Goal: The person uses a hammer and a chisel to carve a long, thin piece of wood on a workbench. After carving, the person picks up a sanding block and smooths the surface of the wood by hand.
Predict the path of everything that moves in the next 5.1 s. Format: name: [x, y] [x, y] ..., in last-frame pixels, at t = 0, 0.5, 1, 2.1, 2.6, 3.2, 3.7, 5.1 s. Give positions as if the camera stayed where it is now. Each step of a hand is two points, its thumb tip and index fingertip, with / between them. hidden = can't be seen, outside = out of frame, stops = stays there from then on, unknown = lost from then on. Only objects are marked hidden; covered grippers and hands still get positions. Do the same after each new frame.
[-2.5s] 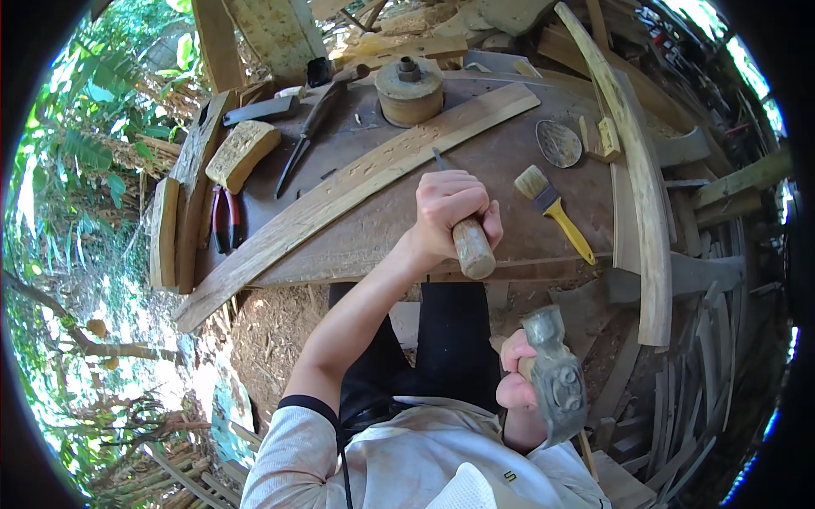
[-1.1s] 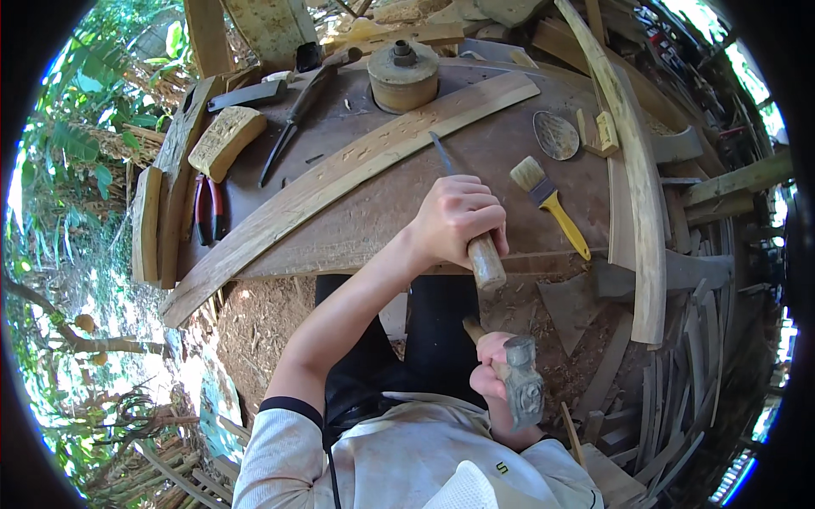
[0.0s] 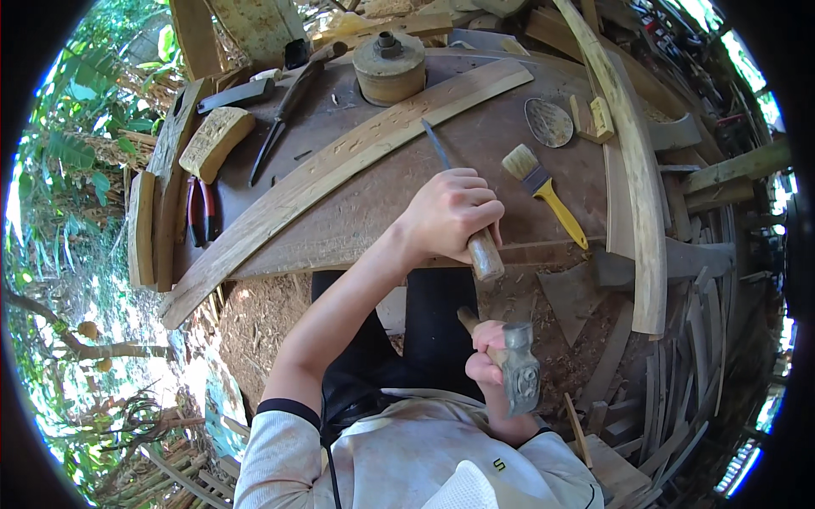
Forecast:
wooden-handled chisel: [466, 206] [465, 205] [466, 203] [458, 210] [456, 203] [456, 193] [446, 204] [463, 199]
claw hammer with wooden handle: [506, 358] [495, 336] [493, 339] [501, 336] [513, 371] [492, 339] [503, 334] [492, 350]
left hand: [487, 246]/[478, 226] [485, 243]/[482, 223] [486, 241]/[479, 222] [483, 222]/[470, 221] [480, 207]/[469, 210] [481, 210]/[468, 206] [479, 209]/[461, 209] [509, 233]/[479, 217]
right hand: [482, 339]/[475, 341] [479, 332]/[472, 337] [482, 332]/[474, 341] [503, 345]/[481, 324] [502, 376]/[484, 358] [480, 336]/[467, 337] [509, 344]/[484, 318] [506, 379]/[482, 332]

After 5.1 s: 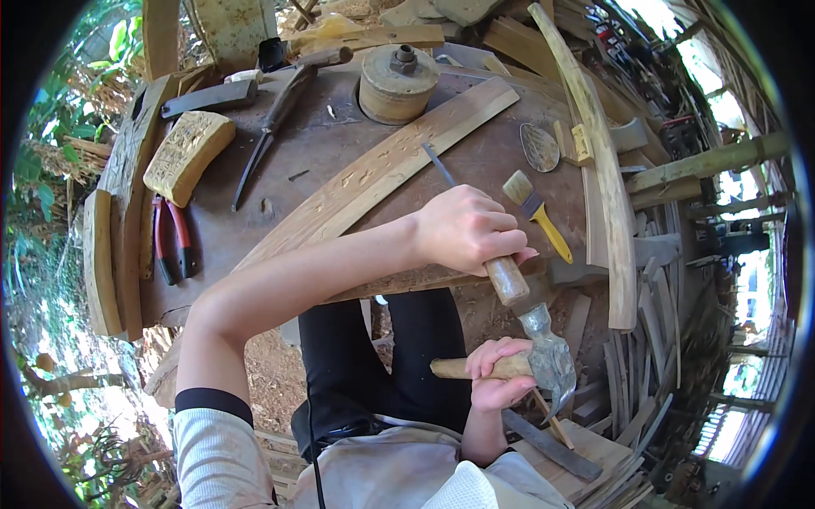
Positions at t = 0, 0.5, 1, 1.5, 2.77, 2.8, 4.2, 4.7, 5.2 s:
wooden-handled chisel: [481, 229] [489, 218] [480, 219] [479, 224] [473, 220] [475, 218] [468, 215] [464, 224] [467, 231]
claw hammer with wooden handle: [514, 365] [551, 399] [530, 388] [511, 386] [505, 369] [505, 367] [501, 352] stops
left hand: [526, 261]/[498, 246] [515, 245]/[510, 238] [507, 252]/[502, 244] [501, 261]/[495, 251] [494, 258]/[486, 245] [494, 257]/[486, 245] [493, 253]/[488, 239] [487, 262]/[485, 249] [491, 268]/[487, 256]
right hand: [535, 388]/[500, 349] [557, 436]/[539, 370] [540, 410]/[518, 355] [516, 417]/[498, 365] [515, 376]/[490, 344] [514, 377]/[490, 343] [526, 360]/[491, 340] [528, 359]/[491, 341] [526, 369]/[491, 346]

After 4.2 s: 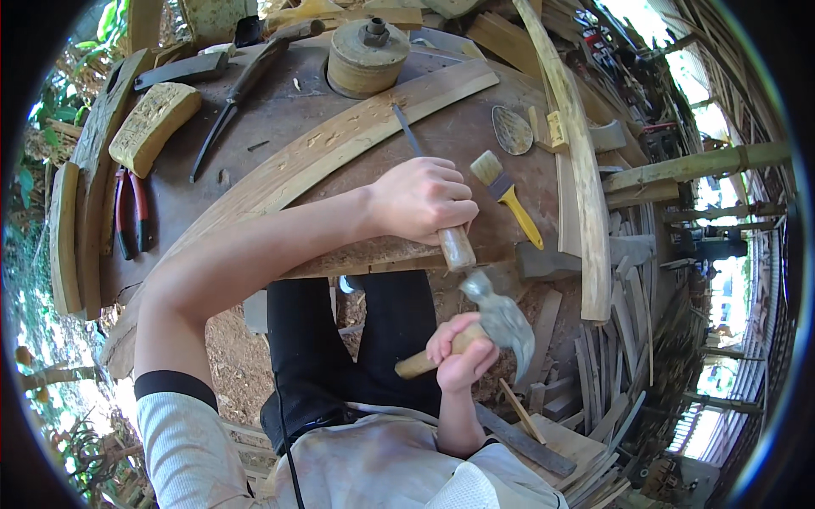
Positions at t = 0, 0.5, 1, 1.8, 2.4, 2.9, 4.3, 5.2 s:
wooden-handled chisel: [434, 193] [429, 202] [432, 209] [430, 200] [426, 195] [427, 190] [435, 188] [431, 223]
left hand: [460, 234]/[455, 219] [453, 243]/[451, 229] [457, 250]/[453, 236] [455, 243]/[452, 229] [451, 240]/[449, 226] [453, 236]/[450, 220] [459, 230]/[452, 213] [459, 263]/[451, 249]
right hand: [494, 349]/[456, 328] [496, 348]/[457, 329] [494, 359]/[457, 334] [476, 367]/[448, 330] [458, 350]/[438, 340] [463, 349]/[440, 326] [474, 339]/[443, 319] [484, 330]/[446, 318]

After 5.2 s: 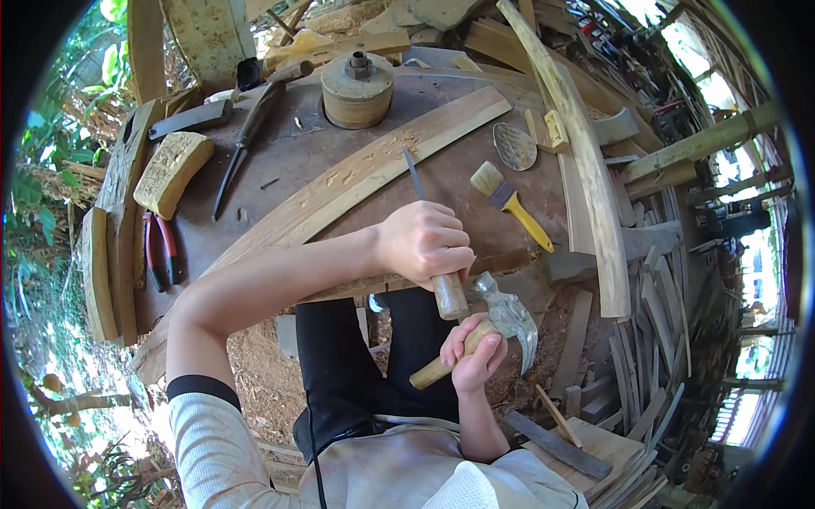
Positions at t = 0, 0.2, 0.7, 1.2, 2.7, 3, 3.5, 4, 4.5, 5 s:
wooden-handled chisel: [434, 238] [436, 240] [433, 225] [433, 214] [346, 106] [422, 220] [403, 225] [406, 222] [415, 221] [419, 213]
claw hammer with wooden handle: [476, 340] [477, 340] [478, 353] [480, 363] [465, 334] [468, 334] [460, 337] [445, 370] [435, 378] [441, 357]
left hand: [465, 273]/[454, 261] [463, 277]/[457, 263] [458, 264]/[450, 249] [456, 251]/[451, 239] [406, 101]/[393, 124] [446, 227]/[431, 222] [428, 237]/[409, 239] [431, 245]/[414, 241] [426, 261]/[421, 247] [426, 247]/[426, 233]
right hand: [496, 336]/[461, 327] [499, 337]/[463, 328] [494, 364]/[458, 342] [469, 370]/[454, 347] [484, 331]/[450, 327] [490, 329]/[454, 325] [476, 336]/[442, 330] [417, 366]/[422, 367] [410, 358]/[416, 353] [413, 338]/[420, 331]

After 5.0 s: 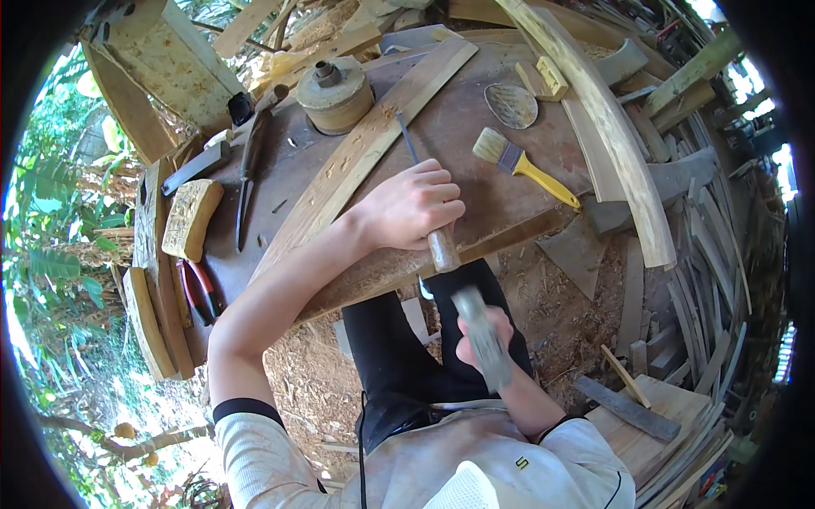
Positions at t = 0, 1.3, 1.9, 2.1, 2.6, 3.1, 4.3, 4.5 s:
wooden-handled chisel: [427, 197] [425, 203] [424, 202] [427, 202] [423, 190] [417, 190] [431, 181] [428, 179]
claw hammer with wooden handle: [483, 337] [502, 363] [499, 377] [498, 374] [494, 348] [483, 337] [496, 326] [494, 315]
left hand: [444, 230]/[439, 217] [455, 233]/[441, 227] [458, 228]/[438, 226] [456, 231]/[443, 227] [456, 214]/[436, 215] [451, 205]/[431, 211] [451, 212]/[450, 203] [452, 208]/[448, 200]
right hand: [452, 323]/[457, 315] [471, 374]/[488, 338] [471, 402]/[486, 361] [468, 392]/[484, 356] [462, 336]/[468, 328] [459, 339]/[462, 334] [467, 311]/[471, 308] [471, 310]/[475, 307]

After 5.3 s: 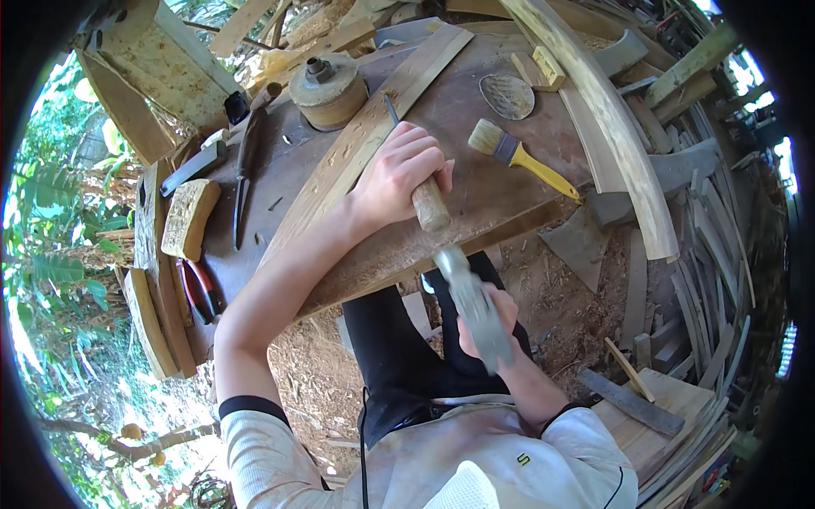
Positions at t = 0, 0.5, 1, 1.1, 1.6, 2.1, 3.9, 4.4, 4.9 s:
wooden-handled chisel: [415, 167] [416, 169] [427, 165] [426, 167] [421, 166] [410, 148] [420, 199] [311, 154] [278, 214]
claw hammer with wooden handle: [481, 316] [482, 302] [486, 311] [489, 317] [518, 331] [483, 291] [509, 315] [511, 346] [492, 343]
left hand: [450, 166]/[432, 177] [453, 169]/[434, 177] [463, 176]/[441, 179] [461, 178]/[440, 179] [459, 178]/[437, 182] [451, 158]/[430, 164] [463, 212]/[439, 195] [349, 135]/[336, 116] [473, 394]/[462, 362]
right hand: [457, 303]/[458, 300] [458, 301]/[463, 291] [455, 302]/[461, 293] [460, 307]/[464, 297] [473, 324]/[479, 310] [455, 289]/[462, 277] [494, 315]/[480, 310] [526, 334]/[497, 328] [501, 365]/[483, 326]

